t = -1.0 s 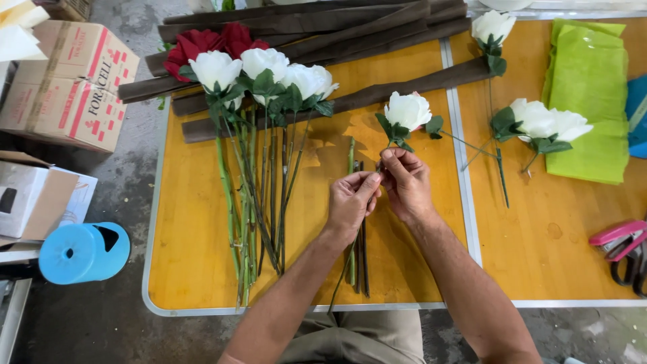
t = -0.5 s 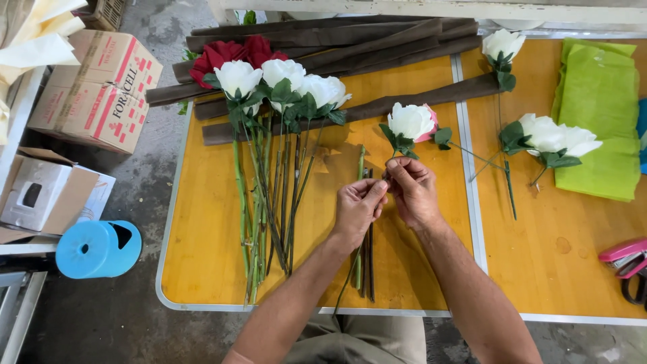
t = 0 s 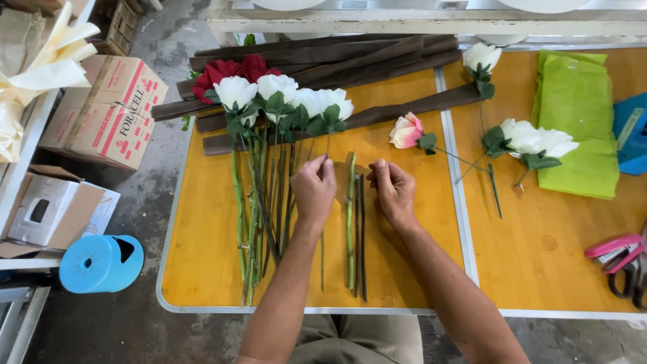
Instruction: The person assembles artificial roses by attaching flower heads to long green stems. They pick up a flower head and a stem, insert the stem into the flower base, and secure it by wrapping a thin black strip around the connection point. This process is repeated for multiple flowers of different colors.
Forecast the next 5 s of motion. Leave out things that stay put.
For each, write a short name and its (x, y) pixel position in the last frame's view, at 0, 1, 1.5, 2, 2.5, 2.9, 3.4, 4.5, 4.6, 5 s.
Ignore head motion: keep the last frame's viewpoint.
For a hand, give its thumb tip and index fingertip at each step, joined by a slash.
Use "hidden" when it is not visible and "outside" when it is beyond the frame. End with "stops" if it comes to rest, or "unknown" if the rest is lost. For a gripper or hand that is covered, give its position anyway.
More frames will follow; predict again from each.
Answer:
white rose head with leaves: (553, 146) (553, 146) (549, 147) (593, 137) (468, 119) (453, 125) (448, 129) (407, 136) (398, 137) (389, 132)
thick green stem: (351, 220) (351, 220) (351, 220) (341, 223) (344, 234) (359, 233) (351, 228) (353, 228) (353, 229) (346, 228)
left hand: (331, 163)/(329, 157) (349, 166)/(356, 155) (339, 170)/(342, 168) (350, 179)/(346, 184) (374, 188)/(383, 165) (392, 187)/(396, 174) (389, 183)/(392, 171) (383, 172)/(387, 174) (383, 173)/(387, 175) (375, 168)/(378, 169)
right hand: (381, 160)/(369, 168) (505, 297)/(463, 312) (519, 167)/(528, 171) (550, 164)/(570, 164) (428, 144)/(430, 149) (422, 152)/(422, 156) (413, 154)/(418, 157) (400, 158)/(408, 153) (395, 160)/(404, 155) (392, 160)/(387, 166)

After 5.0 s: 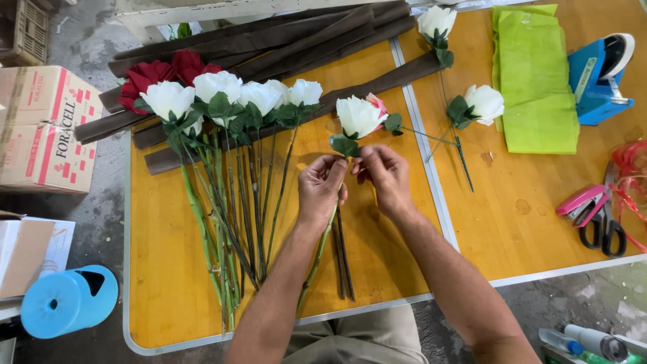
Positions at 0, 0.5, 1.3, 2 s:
white rose head with leaves: (356, 119) (361, 121) (362, 126) (373, 116)
right hand: (363, 150)/(359, 156) (344, 156)/(342, 161) (346, 156)/(346, 158) (353, 154)/(357, 154)

